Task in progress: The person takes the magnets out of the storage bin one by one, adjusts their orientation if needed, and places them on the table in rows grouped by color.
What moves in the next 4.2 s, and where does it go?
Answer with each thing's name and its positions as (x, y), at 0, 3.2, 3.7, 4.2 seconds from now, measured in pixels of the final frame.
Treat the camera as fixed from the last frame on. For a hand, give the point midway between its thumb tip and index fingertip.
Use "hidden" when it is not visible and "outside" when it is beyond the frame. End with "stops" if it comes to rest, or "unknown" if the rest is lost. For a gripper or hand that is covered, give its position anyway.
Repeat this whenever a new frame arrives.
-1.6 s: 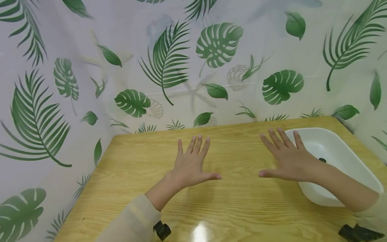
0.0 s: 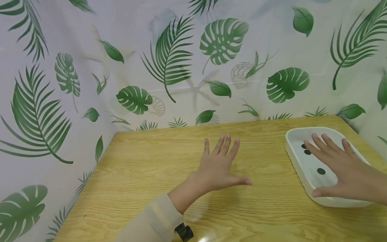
left hand: (246, 156) (317, 193) (322, 196) (321, 194)

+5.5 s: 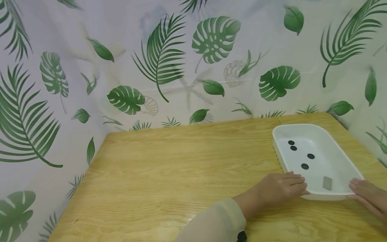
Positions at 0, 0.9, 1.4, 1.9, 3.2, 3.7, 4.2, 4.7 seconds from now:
white plastic storage bin: (319, 161) (304, 160) (294, 160) (286, 159) (260, 159) (252, 161) (245, 163) (239, 165)
left hand: (304, 185) (290, 185) (281, 184) (272, 182) (251, 183) (242, 185) (233, 186) (224, 189)
right hand: (347, 186) (331, 185) (319, 186) (309, 187) (283, 183) (274, 184) (265, 186) (259, 189)

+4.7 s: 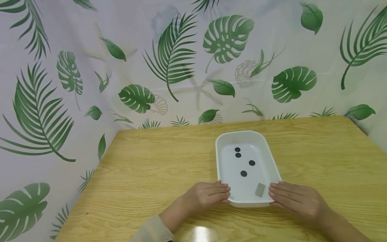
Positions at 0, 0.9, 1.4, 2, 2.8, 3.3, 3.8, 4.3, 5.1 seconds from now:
white plastic storage bin: (249, 168) (237, 171) stops
round black magnet: (244, 173) (244, 173) (244, 173) (244, 173) (244, 173) (244, 173) (231, 175) (230, 171) (234, 168)
left hand: (232, 192) (221, 194) (221, 186) (226, 168) (236, 166) (235, 169) (236, 173) (235, 172) (237, 170)
right hand: (269, 194) (259, 196) stops

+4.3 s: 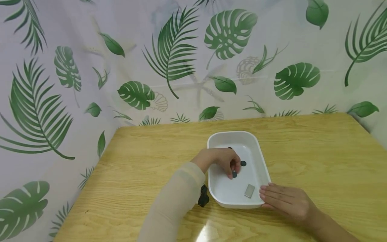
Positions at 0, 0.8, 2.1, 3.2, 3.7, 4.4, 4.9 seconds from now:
round black magnet: (235, 174) (237, 172) (226, 150) (191, 144) (190, 147) (187, 152) (187, 152)
left hand: (236, 171) (239, 168) (229, 150) (197, 144) (197, 146) (194, 150) (194, 149)

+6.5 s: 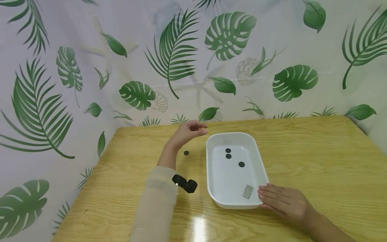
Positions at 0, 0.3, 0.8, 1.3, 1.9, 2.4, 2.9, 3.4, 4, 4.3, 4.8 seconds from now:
round black magnet: (241, 164) (241, 164) (241, 164) (241, 164) (241, 164) (242, 164) (244, 166) (246, 161) (246, 152) (245, 147) (241, 143)
left hand: (212, 129) (222, 128) (239, 134) (247, 147) (245, 158) (244, 161) (245, 163) (247, 159) (247, 151) (246, 147) (242, 143)

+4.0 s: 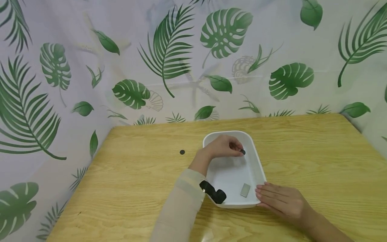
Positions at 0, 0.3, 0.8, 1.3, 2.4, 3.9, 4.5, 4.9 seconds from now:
round black magnet: (242, 151) (241, 147) (237, 143) (221, 140) (186, 146) (168, 152) stops
left hand: (244, 150) (243, 146) (239, 142) (224, 140) (193, 145) (176, 150) stops

